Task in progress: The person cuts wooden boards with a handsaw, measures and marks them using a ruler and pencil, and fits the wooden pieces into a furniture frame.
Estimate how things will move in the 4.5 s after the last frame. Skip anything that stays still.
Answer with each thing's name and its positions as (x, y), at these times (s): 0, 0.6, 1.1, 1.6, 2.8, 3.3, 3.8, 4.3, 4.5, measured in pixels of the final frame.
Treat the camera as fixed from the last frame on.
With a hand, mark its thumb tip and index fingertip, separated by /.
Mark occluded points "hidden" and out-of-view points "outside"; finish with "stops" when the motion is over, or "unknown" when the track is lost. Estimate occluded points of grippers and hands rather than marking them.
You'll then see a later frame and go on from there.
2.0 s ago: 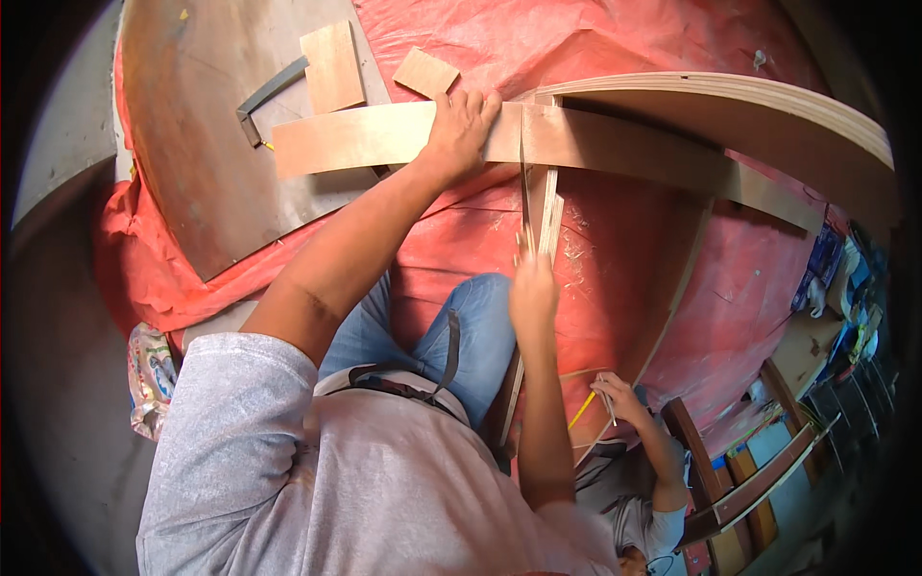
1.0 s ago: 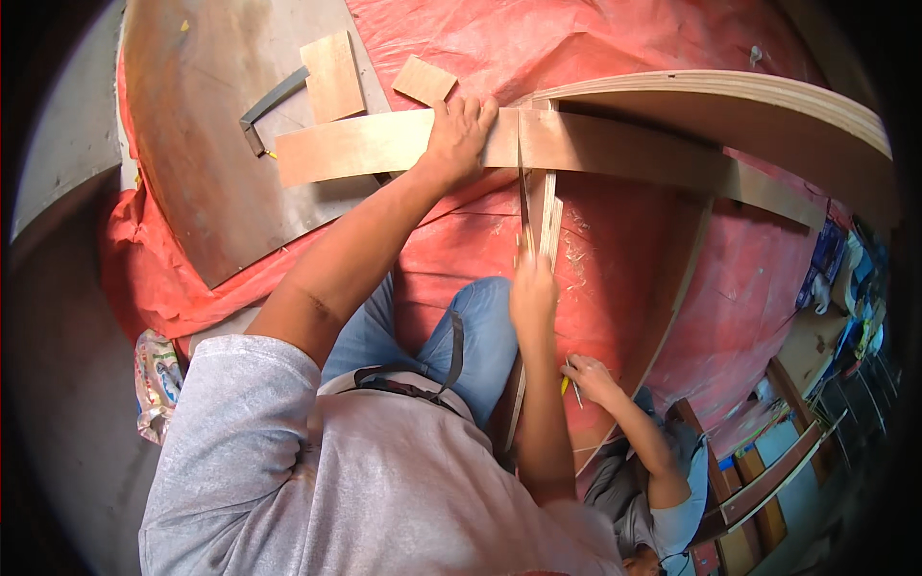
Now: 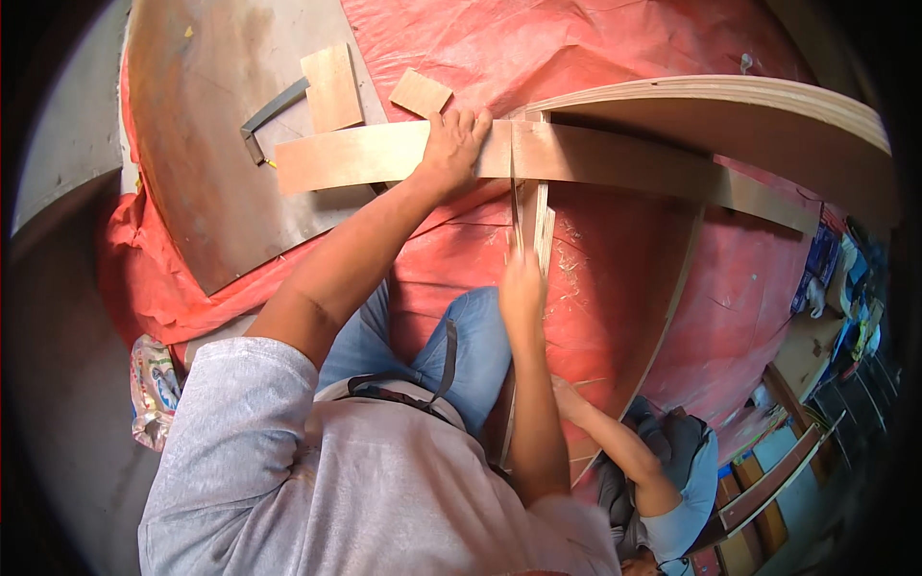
handsaw with yellow handle: (516, 213) (512, 150) (512, 148) (513, 156) (519, 201) (515, 168) (515, 192) (516, 194) (517, 200)
left hand: (474, 159)/(484, 110) (470, 151)/(484, 105) (472, 149)/(484, 104) (473, 154)/(484, 106) (472, 156)/(485, 106) (489, 171)/(527, 126) (482, 169)/(524, 128) (498, 173)/(522, 132) (506, 179)/(523, 129)
right hand: (517, 244)/(513, 250) (511, 187)/(511, 197) (514, 186)/(513, 192) (514, 196)/(514, 205) (526, 239)/(526, 247) (520, 193)/(519, 208) (523, 224)/(520, 235) (521, 235)/(519, 246) (525, 241)/(525, 251)

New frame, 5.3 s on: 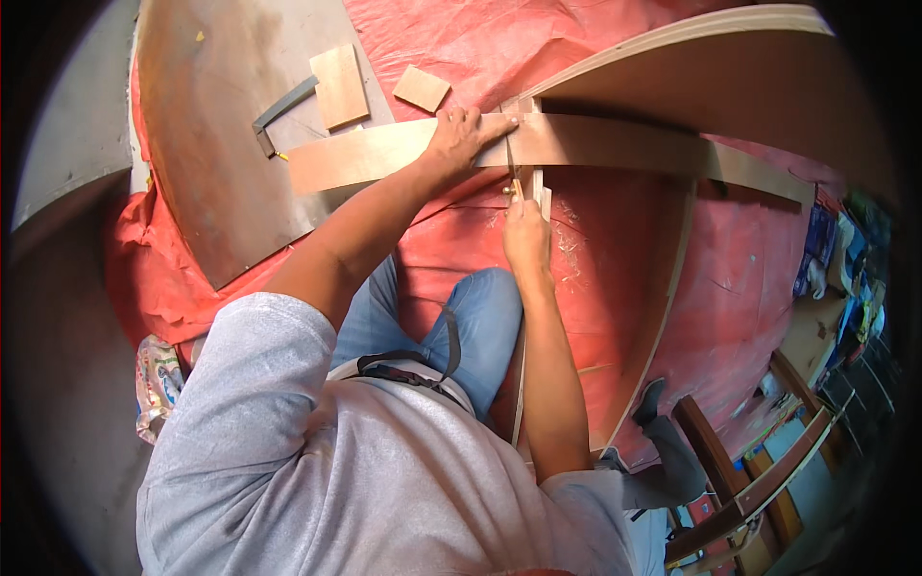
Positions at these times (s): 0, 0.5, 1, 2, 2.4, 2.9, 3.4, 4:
handsaw with yellow handle: (513, 167) (512, 162) (513, 160) (514, 182) (513, 168) (517, 185) (522, 219) (521, 225)
left hand: (500, 163)/(516, 118) (505, 165)/(520, 121) (498, 162)/(520, 116) (479, 161)/(518, 122) stops
right hand: (518, 192)/(518, 207) (520, 186)/(520, 196) (520, 184)/(522, 195) (523, 227)/(524, 237) (519, 199)/(521, 209) (519, 221)/(523, 229) (533, 254)/(534, 267) (527, 258)/(527, 268)

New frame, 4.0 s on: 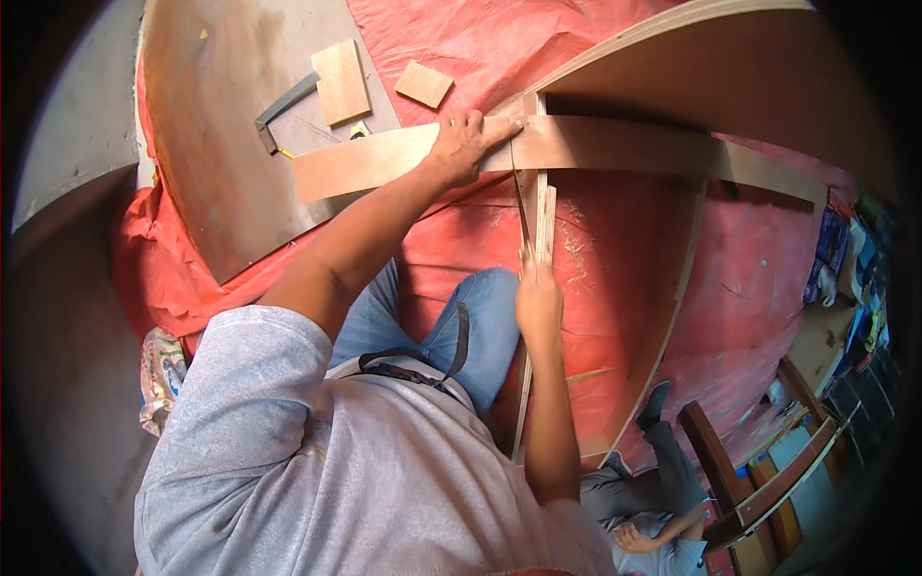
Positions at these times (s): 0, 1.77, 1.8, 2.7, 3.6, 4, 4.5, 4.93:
handsaw with yellow handle: (524, 225) (516, 163) (516, 164) (516, 167) (530, 245) (521, 195) (512, 200) (463, 146)
long plywood strip: (399, 154) (400, 156) (399, 155) (400, 155) (399, 150) (399, 150) (392, 130) (368, 174)
left hand: (483, 161)/(520, 122) (491, 165)/(522, 121) (492, 165)/(522, 121) (486, 161)/(517, 121) (498, 153)/(521, 118) (489, 155)/(521, 119) (471, 143)/(520, 103) (403, 179)/(419, 88)
right hand: (530, 258)/(530, 268) (519, 186)/(522, 201) (520, 188)/(523, 203) (518, 194)/(518, 205) (528, 277)/(527, 280) (524, 228)/(525, 238) (515, 226)/(518, 237) (467, 188)/(483, 183)

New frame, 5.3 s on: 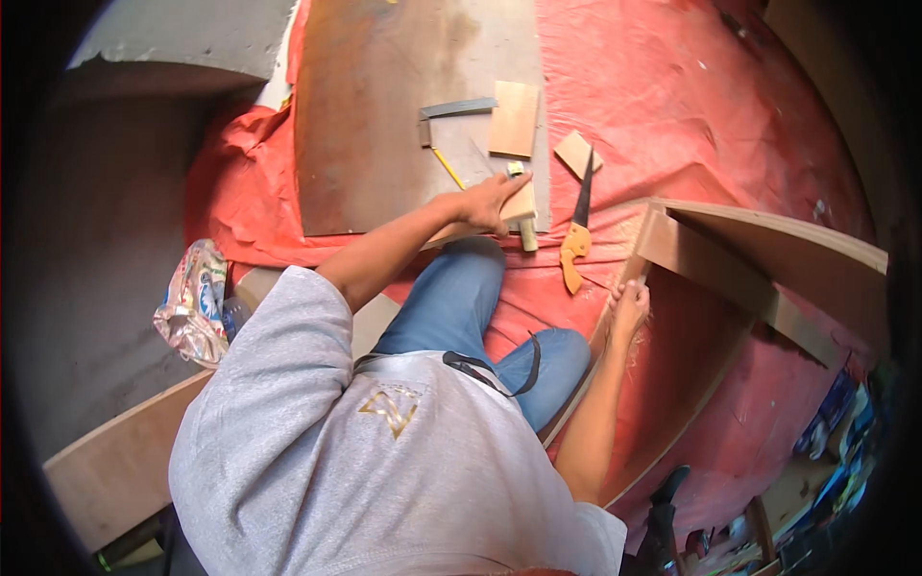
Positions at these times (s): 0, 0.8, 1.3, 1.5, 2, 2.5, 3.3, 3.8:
long plywood strip: (468, 219) (457, 223) (487, 229) (458, 218) (500, 223) (595, 303) (585, 300) (585, 299)
white sanding block: (526, 225) (524, 185) (584, 245) (597, 351) (615, 382) (624, 357) (628, 352) (619, 369)
left hand: (505, 235)/(530, 172) (529, 180)/(515, 176) (546, 212)/(538, 174) (508, 238)/(493, 202) (516, 245)/(553, 203) (604, 340)/(626, 317) (601, 327)/(625, 309) (597, 329)/(621, 311)
right hand: (632, 277)/(626, 274) (562, 284)/(576, 273) (562, 278)/(583, 272) (581, 355)/(588, 350) (614, 390)/(609, 379) (637, 364)/(622, 358) (639, 353)/(623, 351) (630, 366)/(614, 366)

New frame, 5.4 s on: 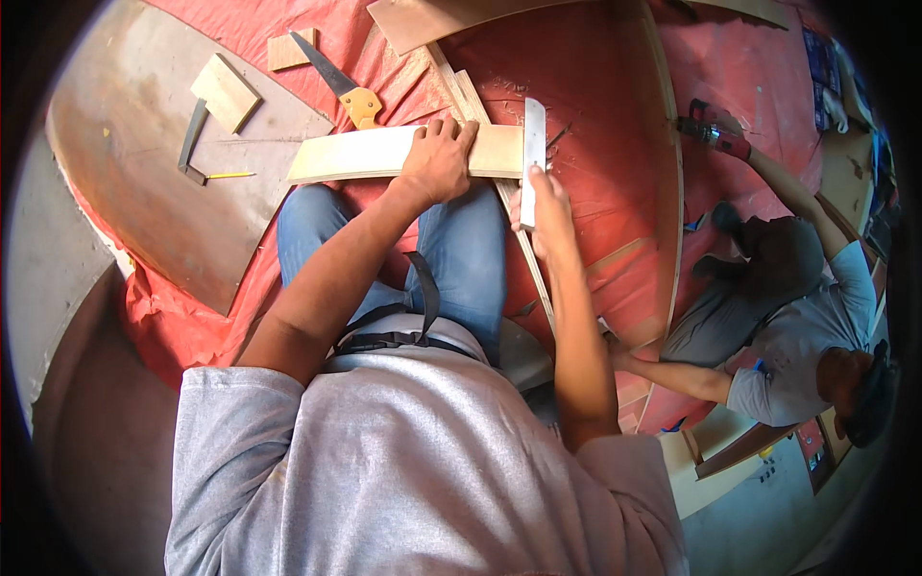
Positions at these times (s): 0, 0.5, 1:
white sanding block: (533, 163) (533, 155) (577, 194)
left hand: (459, 161)/(472, 118) (463, 163)/(472, 123) (481, 165)/(474, 115)
right hand: (534, 159)/(519, 170) (534, 153)/(521, 167) (584, 193)/(563, 200)

